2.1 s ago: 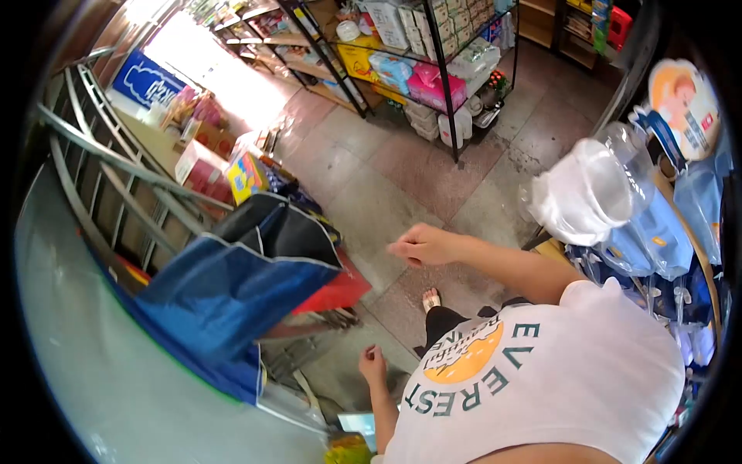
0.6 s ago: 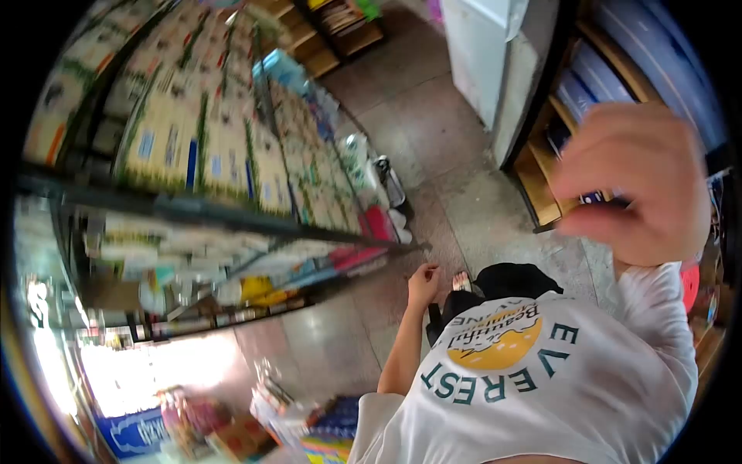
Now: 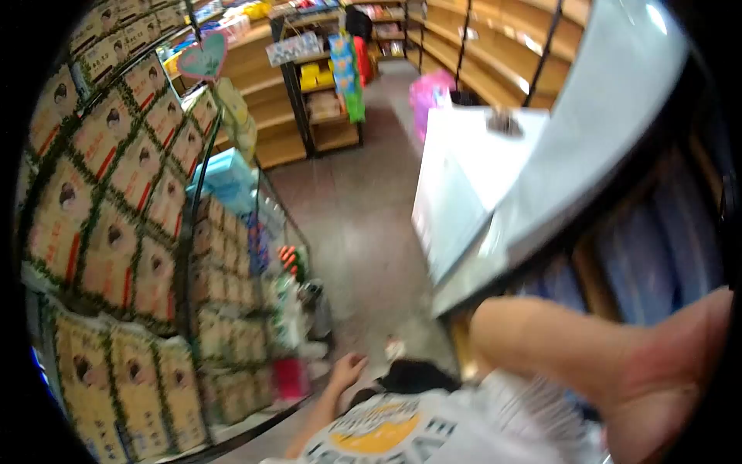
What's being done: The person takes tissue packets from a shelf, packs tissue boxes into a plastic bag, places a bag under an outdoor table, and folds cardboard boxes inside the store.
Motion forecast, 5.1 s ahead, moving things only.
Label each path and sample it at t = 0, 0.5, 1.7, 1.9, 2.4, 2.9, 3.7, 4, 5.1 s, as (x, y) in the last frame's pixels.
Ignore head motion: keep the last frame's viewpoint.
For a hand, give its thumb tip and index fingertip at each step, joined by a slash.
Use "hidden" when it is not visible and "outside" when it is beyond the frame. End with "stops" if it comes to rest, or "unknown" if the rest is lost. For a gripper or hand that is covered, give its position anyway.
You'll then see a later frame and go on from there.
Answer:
left hand: (367, 361)/(362, 359) (347, 292)/(345, 293) (324, 179)/(321, 187) (324, 172)/(319, 179) (367, 90)/(365, 94) (388, 77)/(385, 79) (384, 88)/(382, 92) (388, 81)/(386, 84) (370, 95)/(368, 97)
right hand: (639, 314)/(648, 275) (492, 48)/(484, 38) outside/(437, 0) outside (440, 114)/(443, 118) (467, 100)/(468, 102) (449, 92)/(449, 94) (444, 91)/(444, 93) (395, 88)/(396, 90)

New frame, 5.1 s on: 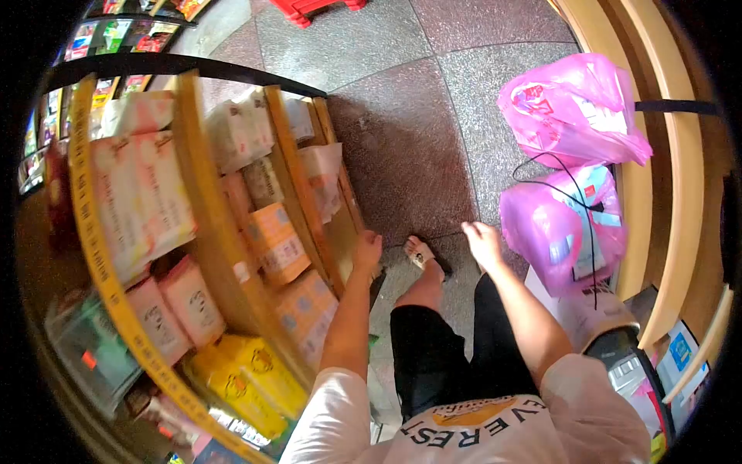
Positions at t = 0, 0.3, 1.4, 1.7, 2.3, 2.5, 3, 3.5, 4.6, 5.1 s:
translucent plastic bag of tissue packs: (323, 180) (317, 178) (367, 162) (362, 157) (357, 162) (357, 163) (373, 161) (398, 150) stops
left hand: (377, 235)/(371, 233) (340, 201)/(323, 198) (378, 164)/(371, 164) (360, 160)/(359, 169) (345, 171)/(346, 171) (354, 173)/(353, 177) (371, 172)/(369, 181) (395, 168)/(389, 176) (397, 171)/(378, 177) (388, 167)/(380, 173)
right hand: (464, 226)/(467, 233) (392, 181)/(396, 180) (391, 140)/(386, 144) (389, 148)/(406, 125) (394, 160)/(388, 150) (395, 158)/(391, 143) (399, 140)/(390, 139) (408, 144)/(408, 136) (411, 143)/(412, 141) (413, 141)/(411, 139)

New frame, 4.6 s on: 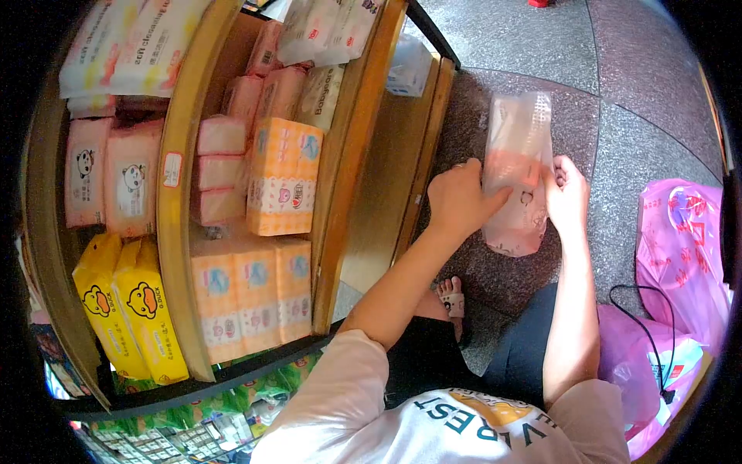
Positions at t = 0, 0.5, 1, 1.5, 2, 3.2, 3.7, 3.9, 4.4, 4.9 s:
translucent plastic bag of tissue packs: (517, 174) (519, 176) (522, 176) (530, 174) (521, 179) outside outside (164, 457) (125, 363) (125, 307)
left hand: (507, 192)/(476, 183) (499, 176)/(482, 180) (500, 176)/(487, 178) (516, 191)/(500, 191) (495, 182)/(476, 187) outside outside (155, 446)/(157, 446) (126, 362)/(128, 360) (120, 308)/(123, 305)
right hand: (547, 167)/(548, 167) (549, 167)/(546, 164) (559, 172)/(564, 150) (554, 182)/(548, 182) (533, 186)/(551, 183) unknown

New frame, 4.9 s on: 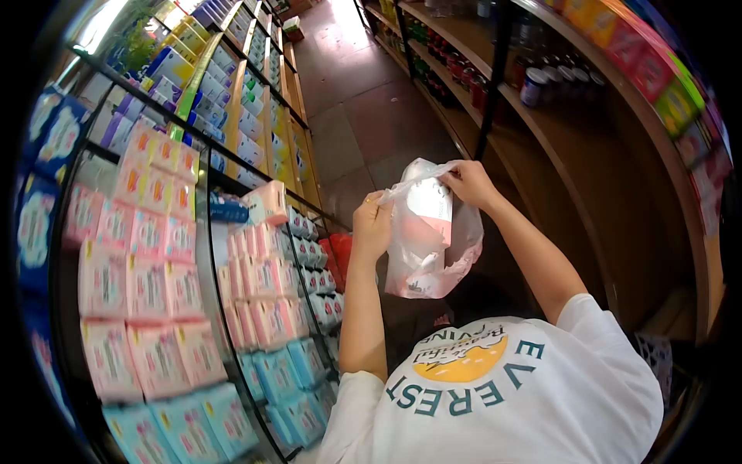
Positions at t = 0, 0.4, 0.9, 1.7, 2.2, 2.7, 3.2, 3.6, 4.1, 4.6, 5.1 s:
translucent plastic bag of tissue packs: (429, 230) (338, 75) (302, 31) outside outside outside outside outside outside outside outside
left hand: (389, 197)/(393, 196) (305, 67)/(320, 70) (288, 24)/(295, 26) outside outside outside outside outside outside outside outside
right hand: (441, 177)/(444, 174) (358, 44)/(363, 51) (319, 17)/(323, 18) outside outside outside outside outside outside outside outside

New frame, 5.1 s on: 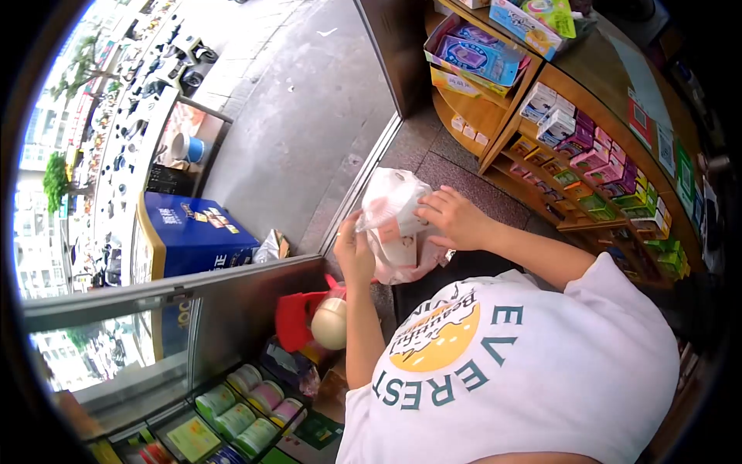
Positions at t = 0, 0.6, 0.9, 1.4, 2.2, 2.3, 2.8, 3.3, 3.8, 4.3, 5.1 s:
translucent plastic bag of tissue packs: (400, 226) (327, 132) (328, 125) (344, 112) (371, 112) (374, 113) (380, 114) (383, 116) (385, 116) (384, 119) (386, 122)
left hand: (358, 224)/(361, 209) (320, 141)/(319, 144) (326, 127)/(330, 127) (346, 115)/(349, 116) (381, 109)/(380, 112) (383, 108)/(381, 112) (388, 101)/(388, 106) (384, 98)/(384, 103) (380, 99)/(379, 100) (383, 108)/(389, 103) (383, 113)/(389, 112)
right hand: (431, 233)/(420, 208) (391, 142)/(397, 137) (358, 48)/(380, 39) (377, 28)/(385, 29) (382, 28)/(384, 26) (386, 42)/(387, 39) (395, 122)/(395, 107) (394, 125)/(398, 109) (399, 110)/(408, 102) (391, 119)/(388, 102) (398, 114)/(402, 111)

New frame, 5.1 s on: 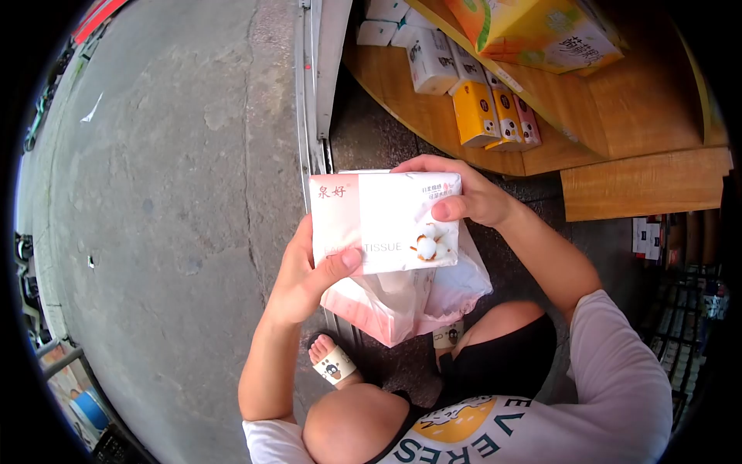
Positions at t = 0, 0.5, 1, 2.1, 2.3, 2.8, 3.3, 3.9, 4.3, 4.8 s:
translucent plastic bag of tissue packs: (400, 284) (350, 237) (342, 221) (362, 211) (364, 212) (362, 212) (361, 217) (359, 224) (370, 225) (392, 233)
pink and white tissue pack: (386, 222) (418, 236) (414, 231) (423, 229) (422, 230) (422, 230) (425, 231) (425, 235) (425, 233) (486, 213)
white tissue pack with dark print: (431, 63) (429, 61) (426, 64) (395, 88) (399, 56) (396, 63) stops
white tissue pack with dark print: (466, 64) (466, 64) (466, 64) (466, 64) (466, 64) (456, 58) (467, 56) (409, 31) (418, 46) (418, 46)
left hand: (361, 258)/(347, 211) (399, 268)/(384, 235) (400, 266)/(381, 236) (408, 265)/(389, 231) (408, 268)/(388, 232) (407, 271)/(386, 231) (411, 272)/(389, 233) (412, 277)/(389, 234) (413, 268)/(392, 230) (435, 261)/(412, 231)
right hand: (435, 216)/(397, 176) (434, 78)/(450, 65) (414, 73)/(444, 49) (409, 115)/(419, 76) (396, 81)/(419, 48) (448, 78)/(474, 51) (484, 55)/(497, 52) (407, 59)/(438, 30) (502, 147)/(445, 144) (525, 214)/(492, 198)

